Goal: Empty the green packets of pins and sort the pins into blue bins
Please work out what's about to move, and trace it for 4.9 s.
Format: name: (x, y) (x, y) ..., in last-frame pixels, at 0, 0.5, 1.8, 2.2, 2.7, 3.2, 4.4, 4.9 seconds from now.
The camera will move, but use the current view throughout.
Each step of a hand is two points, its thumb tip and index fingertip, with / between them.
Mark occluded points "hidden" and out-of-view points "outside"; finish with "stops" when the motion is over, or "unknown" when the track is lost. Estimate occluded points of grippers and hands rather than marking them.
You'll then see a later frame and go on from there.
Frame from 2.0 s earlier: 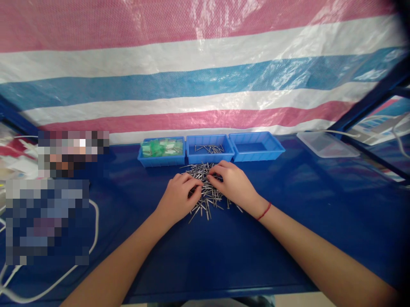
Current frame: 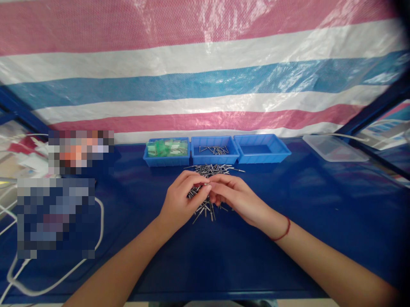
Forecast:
silver metal pin: hidden hidden hidden hidden (227, 169) (211, 182) (209, 181) (224, 154)
left hand: (207, 187)/(209, 183) (205, 184)/(208, 180) (195, 183)/(202, 180) (201, 189)/(208, 188) (203, 188)/(209, 184) (209, 190)/(213, 184) (206, 185)/(206, 184) (206, 186)/(207, 179)
right hand: (208, 185)/(205, 188) (211, 187)/(212, 182) (229, 167)/(224, 167) (229, 177)/(228, 180) (231, 171)/(230, 175) (217, 186)/(214, 179) (216, 183)/(208, 182) (232, 160)/(227, 158)

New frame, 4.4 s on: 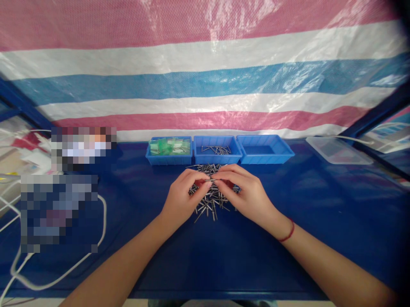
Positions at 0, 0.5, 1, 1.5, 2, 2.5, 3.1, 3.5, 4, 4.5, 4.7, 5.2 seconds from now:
silver metal pin: (212, 180) (228, 153) hidden hidden hidden hidden hidden hidden hidden hidden hidden hidden
left hand: (209, 184)/(209, 183) (209, 185)/(210, 179) (213, 193)/(216, 187) (212, 196)/(214, 192) (210, 194)/(212, 189) (210, 194)/(212, 188) (210, 191)/(213, 184) (208, 190)/(213, 184) (209, 189)/(212, 187) (211, 186)/(211, 185) (210, 186)/(210, 188) (209, 184)/(211, 183)
right hand: (219, 182)/(212, 181) (235, 159)/(231, 157) (232, 157)/(231, 153) (228, 171)/(224, 175) (218, 185)/(218, 188) (218, 187)/(216, 188) (215, 187)/(214, 184) (215, 184)/(216, 186) (218, 186)/(219, 186) (217, 184)/(217, 187) (217, 183)/(216, 187) (214, 180)/(212, 182)

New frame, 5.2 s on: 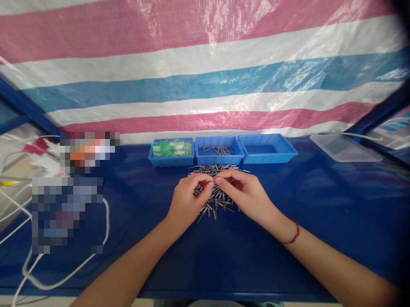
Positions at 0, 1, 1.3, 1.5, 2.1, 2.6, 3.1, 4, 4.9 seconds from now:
left hand: (211, 185)/(213, 183) (213, 186)/(214, 185) (212, 185)/(213, 182) (214, 186)/(212, 187) (213, 186)/(212, 187) (218, 189)/(218, 190) (212, 186)/(210, 187) (221, 207)/(223, 198) (212, 193)/(214, 190)
right hand: (216, 181)/(214, 183) (220, 185)/(212, 183) (218, 183)/(215, 185) (214, 187)/(211, 188) (217, 181)/(216, 183) (217, 185)/(216, 186) (216, 185)/(213, 188) (231, 167)/(228, 168) (232, 182)/(225, 185)

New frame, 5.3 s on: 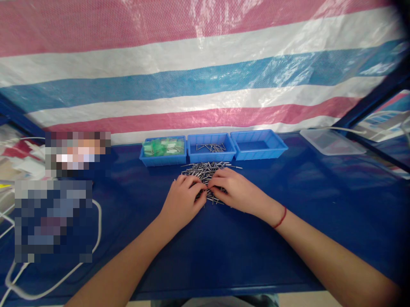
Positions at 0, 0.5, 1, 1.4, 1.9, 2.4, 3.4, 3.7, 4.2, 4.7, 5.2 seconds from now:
silver metal pin: hidden hidden hidden hidden hidden hidden hidden hidden (214, 220) (243, 224) (243, 224)

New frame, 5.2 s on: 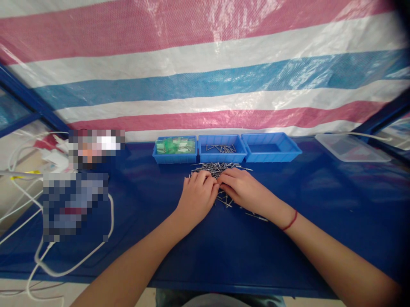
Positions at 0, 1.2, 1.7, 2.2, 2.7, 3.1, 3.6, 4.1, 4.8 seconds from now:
left hand: (218, 186)/(215, 186) (221, 184)/(223, 183) (215, 182)/(217, 177) (216, 182)/(214, 182) (217, 186)/(217, 176) (216, 184)/(216, 181) (217, 184)/(215, 182) (216, 182)/(213, 176) (227, 201)/(230, 202)
right hand: (221, 185)/(219, 189) (222, 183)/(217, 184) (223, 179)/(219, 178) (219, 182)/(214, 188) (222, 179)/(220, 178) (221, 179)/(219, 180) (218, 181)/(217, 181) (219, 182)/(215, 184) (258, 212)/(252, 206)

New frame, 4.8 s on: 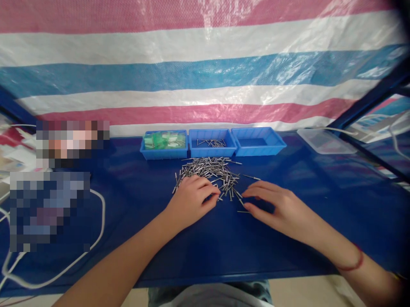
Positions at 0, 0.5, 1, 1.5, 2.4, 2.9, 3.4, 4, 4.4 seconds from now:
silver metal pin: (245, 212) (234, 182) (218, 181) (215, 177) (215, 175) (215, 173) (213, 143) hidden hidden
left hand: (218, 196)/(220, 196) (226, 205)/(220, 197) (220, 195)/(216, 196) (211, 181)/(213, 177) (211, 181)/(214, 177) (210, 179)/(213, 173) (207, 188)/(211, 186) (210, 192)/(209, 193) (209, 191)/(207, 194)
right hand: (247, 205)/(242, 199) (235, 183)/(230, 183) (222, 181)/(218, 184) (214, 180)/(214, 189) (217, 180)/(216, 177) (220, 178)/(219, 177) (217, 145)/(213, 140) (221, 177)/(215, 174) (220, 182)/(213, 183)

